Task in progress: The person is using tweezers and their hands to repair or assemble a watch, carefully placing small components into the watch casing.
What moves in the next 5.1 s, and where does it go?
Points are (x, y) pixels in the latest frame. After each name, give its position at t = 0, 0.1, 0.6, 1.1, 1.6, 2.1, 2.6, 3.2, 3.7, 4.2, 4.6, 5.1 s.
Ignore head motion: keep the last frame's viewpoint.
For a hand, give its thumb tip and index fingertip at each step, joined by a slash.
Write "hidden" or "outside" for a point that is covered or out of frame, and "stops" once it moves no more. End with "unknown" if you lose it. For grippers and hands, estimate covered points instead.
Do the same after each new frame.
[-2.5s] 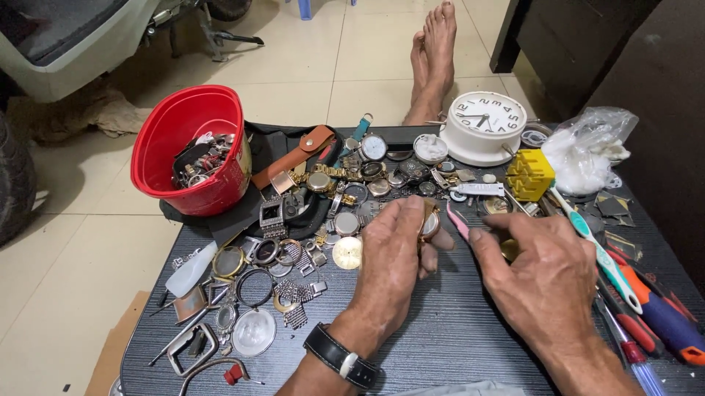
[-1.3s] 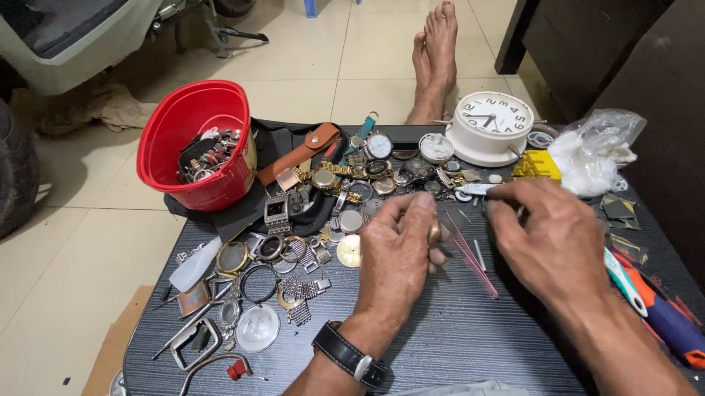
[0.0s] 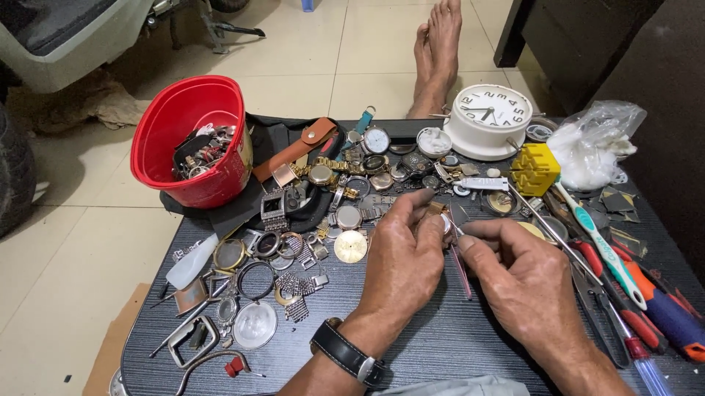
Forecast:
right hand: (468, 248)/(468, 237) (469, 248)/(467, 243) (462, 244)/(461, 247) (465, 242)/(463, 249) (466, 240)/(463, 244) (468, 237)/(464, 239) (469, 238)/(465, 243) (468, 239)/(465, 244) (468, 238)/(465, 243) (468, 237)/(467, 242) (470, 238)/(467, 243) (457, 240)/(452, 240)

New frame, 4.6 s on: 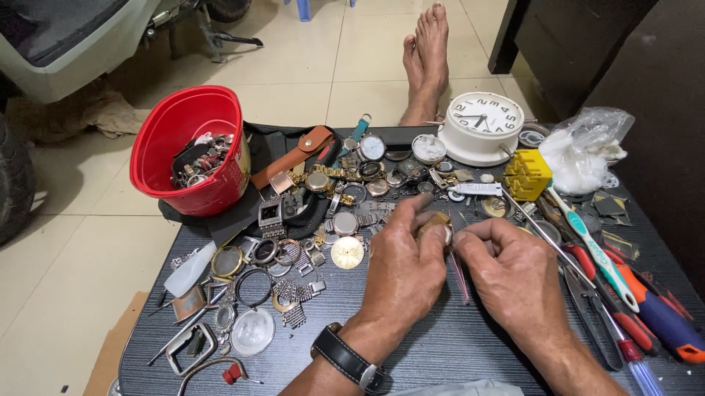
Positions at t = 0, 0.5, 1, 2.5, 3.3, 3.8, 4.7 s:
left hand: (438, 235)/(429, 197) (431, 222)/(426, 208) (436, 238)/(436, 208) (429, 225)/(426, 200) (434, 231)/(436, 203) stops
right hand: (464, 243)/(461, 248) (451, 245)/(446, 246) (461, 238)/(456, 241) (461, 247)/(456, 252) stops

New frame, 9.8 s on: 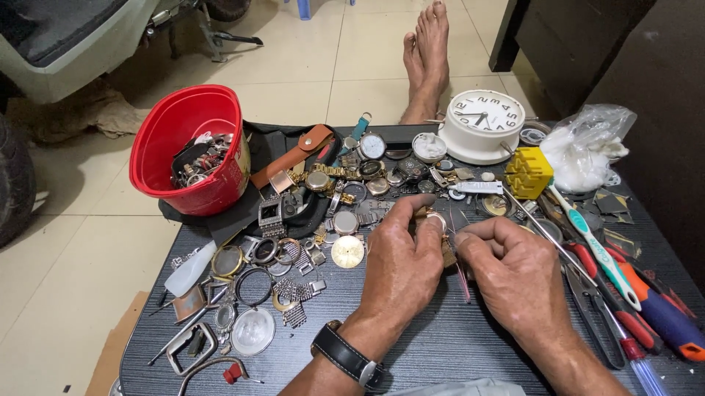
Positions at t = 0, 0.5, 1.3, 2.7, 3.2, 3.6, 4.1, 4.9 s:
wristwatch with tan strap: (437, 223) (439, 225) (439, 222) (443, 228) (442, 229) (435, 222) (445, 216) (450, 230)
small silver screwdriver: (455, 235) (456, 232) hidden hidden hidden (466, 223) (490, 228) (500, 225)
right hand: (464, 243)/(461, 249) (464, 242)/(461, 247) (463, 244)/(460, 250) (463, 245)/(458, 251) (467, 239)/(463, 243) (470, 239)/(464, 225) (463, 237)/(470, 221) (470, 234)/(476, 213)

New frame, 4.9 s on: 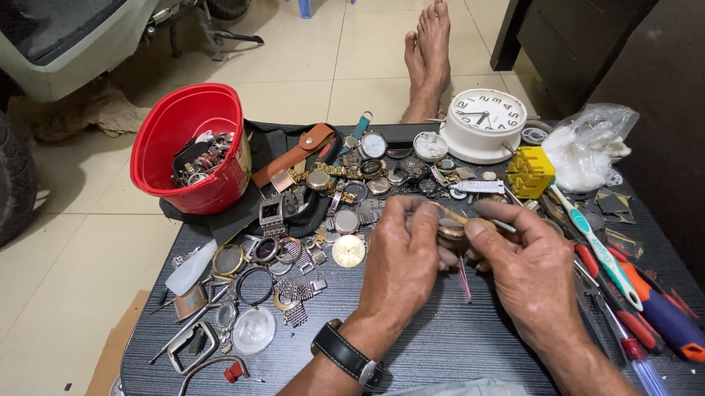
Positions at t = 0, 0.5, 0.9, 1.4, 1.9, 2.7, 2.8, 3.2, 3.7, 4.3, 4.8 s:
wristwatch with tan strap: (452, 230) (466, 233) (460, 241) (464, 244) (458, 243) (453, 236) (453, 236) (450, 232) stops
small silver screwdriver: (501, 224) (510, 219) (505, 219) (506, 217) (511, 219) (473, 237) (473, 237) (469, 243) (467, 243) (467, 238) (467, 236)
left hand: (433, 211)/(434, 209) (444, 231)/(436, 243) (448, 213)/(434, 215) (459, 226)/(456, 237) (455, 220)/(453, 231) (451, 217)/(448, 224) (450, 217)/(447, 223) (448, 215)/(444, 223) stops
right hand: (472, 234)/(478, 213) (488, 227)/(490, 203) (479, 243)/(484, 203) (482, 247)/(489, 202) (479, 239)/(496, 202) (484, 248)/(480, 248) (484, 248)/(480, 248) (482, 252)/(477, 249) (479, 249)/(474, 247) (480, 243)/(474, 241) (480, 243)/(473, 240)

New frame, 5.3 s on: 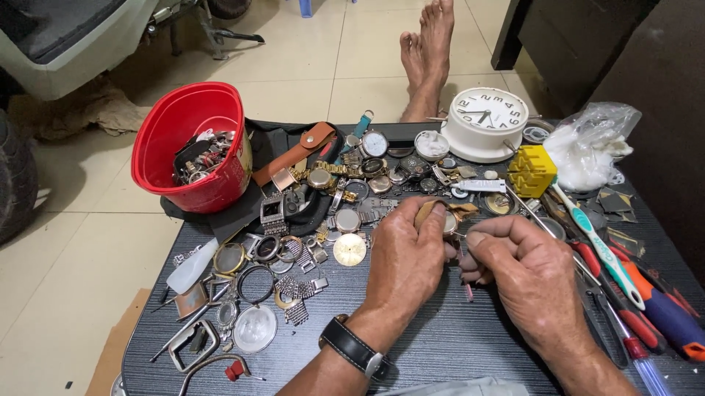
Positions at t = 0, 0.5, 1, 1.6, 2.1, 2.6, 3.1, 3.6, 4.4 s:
small silver screwdriver: (463, 235) (463, 235) (472, 234) (485, 232) (490, 228) stops
right hand: (478, 242)/(469, 240) (472, 244)/(466, 239) (479, 240)/(473, 235) (472, 239)/(464, 231) (482, 229)/(474, 231) (478, 229)/(471, 231) (478, 228)/(471, 229) (479, 230)/(472, 230) (485, 225)/(478, 229)

